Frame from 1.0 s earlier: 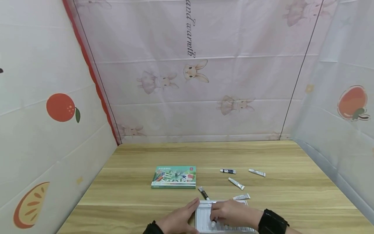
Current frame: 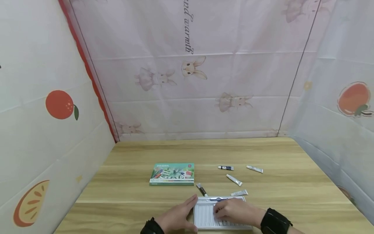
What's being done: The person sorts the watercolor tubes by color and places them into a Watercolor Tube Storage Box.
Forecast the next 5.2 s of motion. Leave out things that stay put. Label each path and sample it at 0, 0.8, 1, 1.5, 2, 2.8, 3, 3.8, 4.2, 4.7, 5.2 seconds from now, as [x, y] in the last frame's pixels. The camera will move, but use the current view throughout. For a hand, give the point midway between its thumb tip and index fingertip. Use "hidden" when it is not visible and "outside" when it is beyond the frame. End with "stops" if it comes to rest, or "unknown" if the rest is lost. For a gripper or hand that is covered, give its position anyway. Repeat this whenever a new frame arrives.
white paint tube: [234, 180] [233, 179] [232, 179] [232, 179] [231, 181] [220, 195] [217, 201] hidden hidden hidden [215, 213]
right hand: [213, 219] [219, 190] [227, 177] [229, 178] [227, 180] [215, 196] [211, 202] [210, 219] [212, 219] [211, 217] [235, 178]

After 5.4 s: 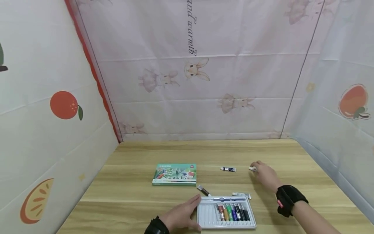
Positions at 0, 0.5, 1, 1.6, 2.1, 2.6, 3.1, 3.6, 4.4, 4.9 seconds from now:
white plastic paint tray: [226, 213] [226, 213] [226, 213] [226, 213] [226, 213] [226, 213] [226, 213] [226, 213] [227, 222] [228, 218]
white paint tube: [255, 170] [254, 169] [248, 171] [233, 180] [222, 193] [214, 206] [212, 219] stops
right hand: [249, 170] [250, 167] [244, 171] [229, 181] [217, 193] [209, 209] [207, 220] [212, 219] [232, 194] [232, 192]

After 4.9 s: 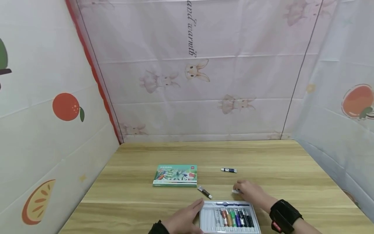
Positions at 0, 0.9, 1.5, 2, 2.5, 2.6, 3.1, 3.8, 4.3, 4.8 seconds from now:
white paint tube: [237, 191] [219, 199] hidden hidden hidden [214, 217] stops
dark blue paint tube: [229, 170] [229, 170] [229, 170] [229, 170] [229, 170] [229, 170] [226, 169] [225, 171] [218, 184] [214, 198]
right hand: [233, 192] [213, 199] [205, 215] [209, 216] [210, 212] [211, 200] [221, 168] [221, 171] [214, 183] [208, 200]

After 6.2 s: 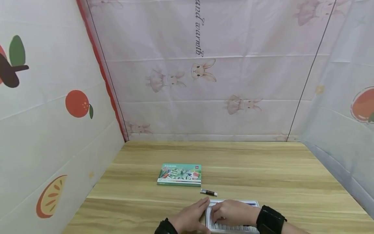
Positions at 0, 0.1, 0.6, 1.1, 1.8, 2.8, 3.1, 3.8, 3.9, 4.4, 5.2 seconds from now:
white plastic paint tray: [234, 217] [234, 217] [234, 217] [234, 217] [234, 217] [234, 217] [234, 217] [234, 217] [234, 217] [234, 215] [232, 206]
dark brown paint tube: [209, 192] [209, 192] [208, 192] [212, 190] [217, 188] [211, 213] [209, 220] [212, 220] [212, 219] [211, 214] [209, 205]
left hand: [208, 214] [208, 214] [209, 213] [208, 214] [209, 214] [209, 214] [209, 214] [208, 215] [208, 215] [217, 223] [229, 223]
right hand: [211, 222] [211, 224] [206, 194] [209, 191] [212, 191] [206, 212] [203, 220] [207, 221] [206, 221] [237, 220] [230, 216]

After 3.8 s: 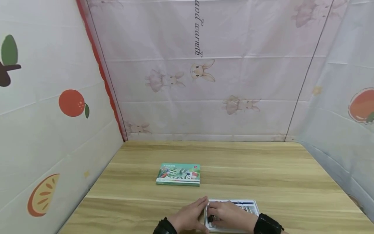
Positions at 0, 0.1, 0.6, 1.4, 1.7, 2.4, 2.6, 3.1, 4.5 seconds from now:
white plastic paint tray: [233, 216] [233, 216] [232, 214] [230, 205] stops
dark brown paint tube: [210, 218] [210, 218] [211, 213] [213, 203] stops
left hand: [207, 214] [207, 213] [216, 222] [228, 222] [229, 219] [228, 215] [228, 216] [222, 220] [219, 211]
right hand: [205, 220] [205, 220] [235, 219] [228, 215] [224, 213] [222, 211] [222, 209] [222, 211] [225, 210]

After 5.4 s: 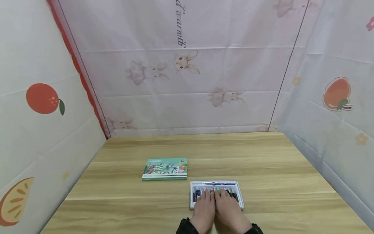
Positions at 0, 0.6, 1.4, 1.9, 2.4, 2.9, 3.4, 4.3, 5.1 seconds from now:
white plastic paint tray: [216, 195] [216, 195] [216, 195] [217, 196] [226, 202] [237, 200] [234, 198] [233, 193] [231, 192]
green watercolor box sleeve: [165, 169] [165, 169] [165, 169] [165, 169] [164, 173] [183, 192] [186, 190] stops
left hand: [211, 198] [210, 203] [212, 201] [210, 200] [157, 186] [175, 199] [178, 195] [175, 196] [169, 194]
right hand: [211, 199] [212, 202] [213, 200] [214, 200] [226, 206] [238, 203] [232, 202] [228, 194] [214, 198]

